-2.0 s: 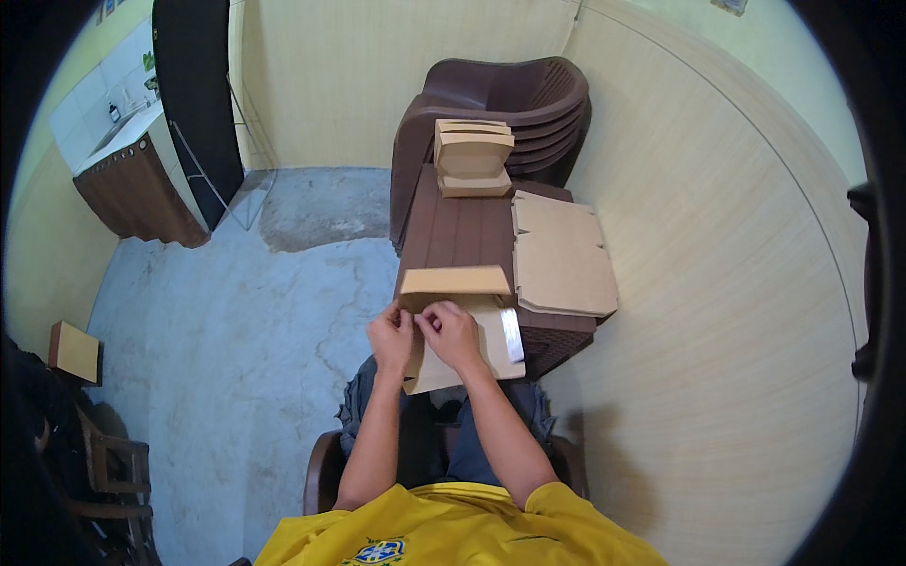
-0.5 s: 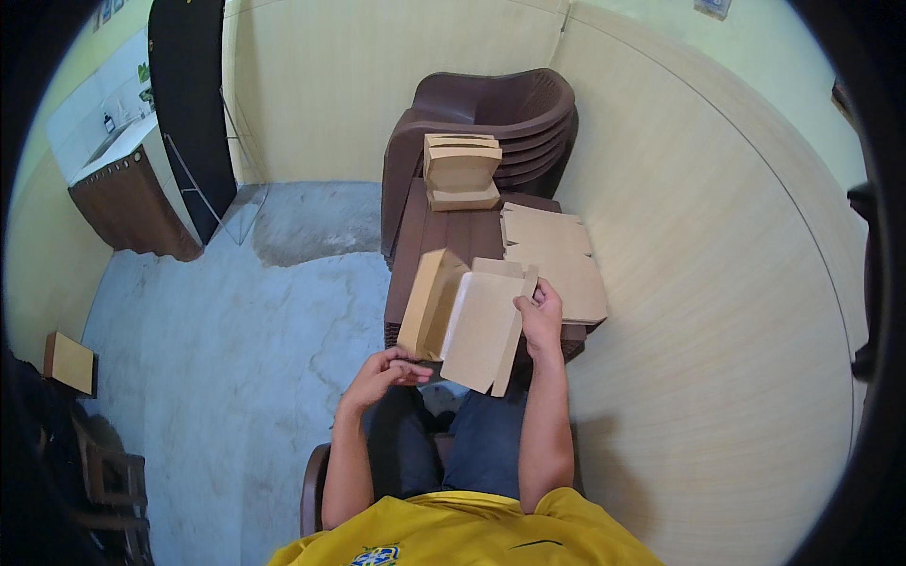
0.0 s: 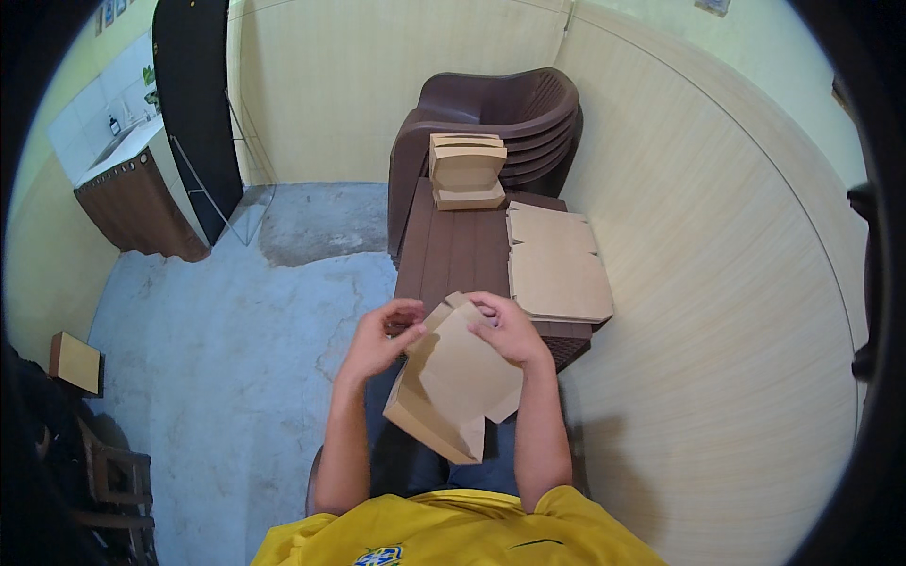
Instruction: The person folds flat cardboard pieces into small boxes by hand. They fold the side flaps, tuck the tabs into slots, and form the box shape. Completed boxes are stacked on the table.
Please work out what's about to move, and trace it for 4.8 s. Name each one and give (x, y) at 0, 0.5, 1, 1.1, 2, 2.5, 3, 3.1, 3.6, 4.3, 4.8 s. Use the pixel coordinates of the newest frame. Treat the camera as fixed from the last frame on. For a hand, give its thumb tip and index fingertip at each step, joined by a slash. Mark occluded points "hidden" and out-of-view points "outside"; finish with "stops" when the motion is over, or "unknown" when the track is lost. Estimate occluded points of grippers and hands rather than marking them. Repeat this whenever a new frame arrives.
left hand: (415, 322)/(417, 308) (428, 329)/(429, 325) (432, 333)/(434, 328) (432, 333)/(436, 329) (434, 324)/(433, 316) (438, 329)/(435, 319) (435, 330)/(430, 318) (434, 330)/(428, 319) (439, 337)/(437, 322) (447, 340)/(446, 326) (446, 336)/(446, 331)
right hand: (468, 325)/(461, 303) (450, 338)/(439, 328) (453, 341)/(450, 328) (453, 342)/(451, 330) (449, 322)/(453, 306) (448, 327)/(454, 315) (446, 331)/(453, 321) (445, 332)/(452, 321) (449, 334)/(450, 327) (456, 342)/(457, 335) (454, 344)/(458, 333)

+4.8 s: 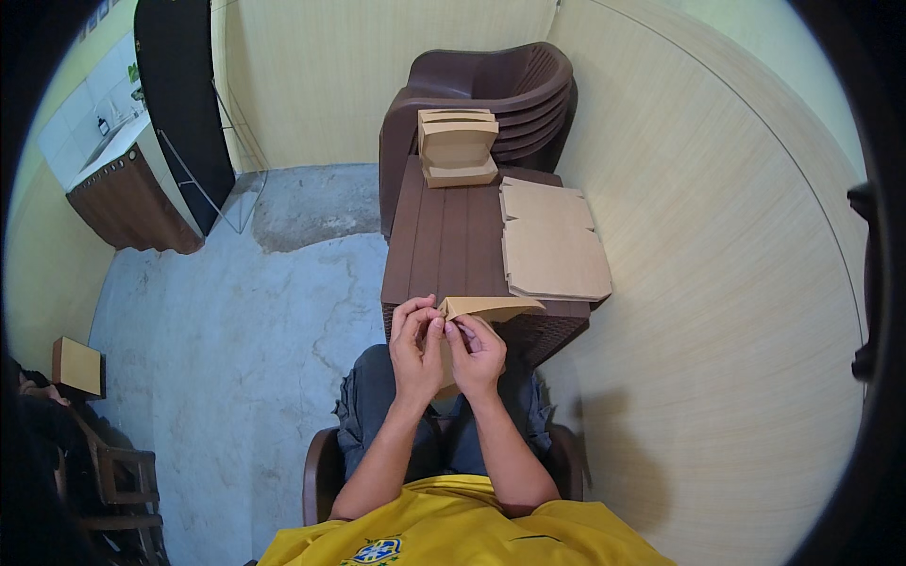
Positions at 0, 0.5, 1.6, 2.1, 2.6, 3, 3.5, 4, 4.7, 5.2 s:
brown cardboard box blank: (450, 351) (451, 362) (506, 355) (495, 347) (450, 355) (472, 324) (477, 324) (482, 330) (493, 330) (493, 328)
right hand: (446, 326)/(450, 314) (444, 328)/(448, 317) (452, 323)/(445, 323) (455, 325)/(454, 320) (453, 327)/(460, 319) (449, 332)/(452, 327) (449, 334)/(452, 330) (450, 336)/(452, 333) (452, 330)/(456, 322) (447, 328)/(453, 323)

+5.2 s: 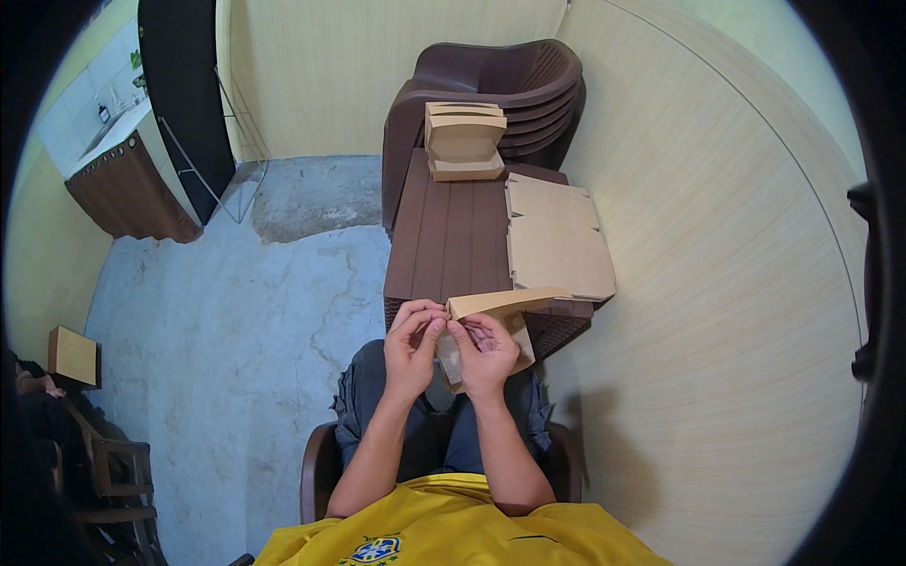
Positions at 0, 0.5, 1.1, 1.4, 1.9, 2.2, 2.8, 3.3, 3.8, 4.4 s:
brown cardboard box blank: (498, 325) (474, 339) (515, 350) (517, 357) (521, 364) (522, 364) (473, 350) (466, 328) (469, 348) (468, 373)
left hand: (442, 321)/(446, 315) (439, 322)/(445, 318) (451, 335)/(451, 302) (448, 328)/(443, 303) (452, 326)/(449, 309) (462, 336)/(466, 319) (465, 341)/(465, 311) (474, 347)/(452, 311) (424, 337)/(412, 299) (431, 328)/(430, 303)
right hand: (451, 325)/(457, 320) (453, 326)/(450, 316) (452, 334)/(454, 328) (456, 328)/(459, 318) (458, 326)/(464, 317) (463, 328)/(470, 317) (480, 329)/(476, 323) (471, 323)/(475, 334) (524, 302)/(537, 284) (502, 329)/(497, 322)

